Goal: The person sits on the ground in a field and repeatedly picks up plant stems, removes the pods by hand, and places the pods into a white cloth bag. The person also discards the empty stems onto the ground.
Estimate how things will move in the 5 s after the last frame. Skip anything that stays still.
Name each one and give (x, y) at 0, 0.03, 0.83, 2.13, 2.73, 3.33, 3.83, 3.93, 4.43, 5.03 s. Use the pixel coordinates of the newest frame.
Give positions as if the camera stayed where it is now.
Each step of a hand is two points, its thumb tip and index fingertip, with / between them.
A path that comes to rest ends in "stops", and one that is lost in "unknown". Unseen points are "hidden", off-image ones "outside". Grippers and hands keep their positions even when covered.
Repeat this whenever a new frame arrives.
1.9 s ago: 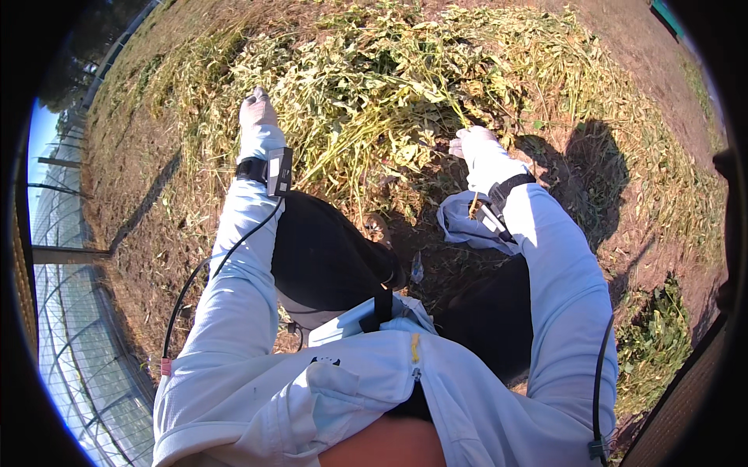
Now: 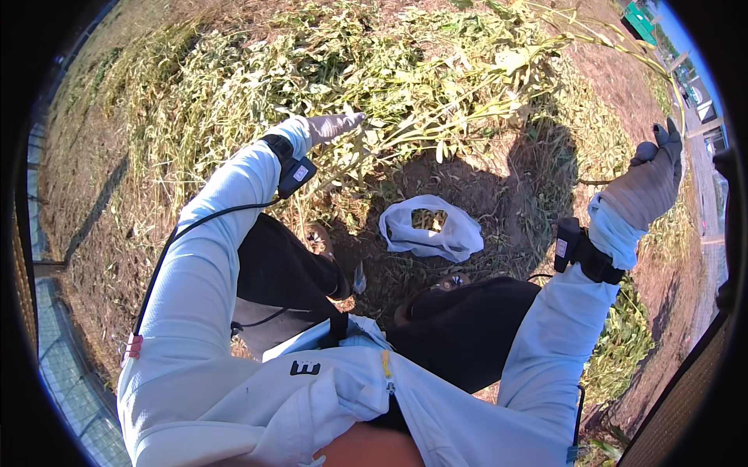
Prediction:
leafy bean stem with pods: (547, 49) (547, 50) (550, 83) (471, 128) (487, 137) (500, 142) (494, 123) (486, 121) (460, 109) (465, 114)
left hand: (355, 111)/(355, 123) (360, 122)/(359, 132) (436, 111)/(428, 148) (418, 174)/(413, 151) (407, 149)/(415, 154) (415, 176)/(421, 174) (408, 175)/(416, 189) (403, 172)/(414, 189) (377, 146)/(400, 160) (376, 149)/(404, 163)
right hand: (669, 139)/(665, 122) (668, 138)/(664, 121) (609, 111)/(603, 98) (494, 118)/(472, 138) (516, 124)/(504, 112) (544, 113)/(528, 121) (528, 110)/(488, 127) (512, 115)/(482, 128) (477, 125)/(466, 128) (446, 143)/(434, 139)

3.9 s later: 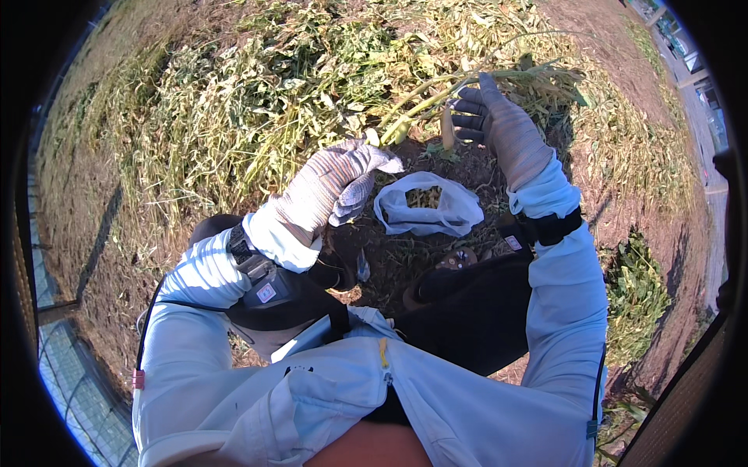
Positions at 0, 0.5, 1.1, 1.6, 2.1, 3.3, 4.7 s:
leafy bean stem with pods: (459, 85) (429, 76) (435, 81) (426, 78) (425, 78) (430, 82) (423, 97)
left hand: (378, 151)/(393, 168) (349, 130)/(373, 140) (349, 132)/(379, 142) (344, 130)/(367, 137) (341, 130)/(366, 137) (334, 146)/(347, 159) (345, 150)/(358, 164)
right hand: (488, 76)/(459, 95) (452, 91)/(442, 97) (424, 115)/(412, 113) (430, 125)/(414, 130) (411, 136)/(408, 150) (538, 102)/(536, 106) (436, 158)/(421, 158)

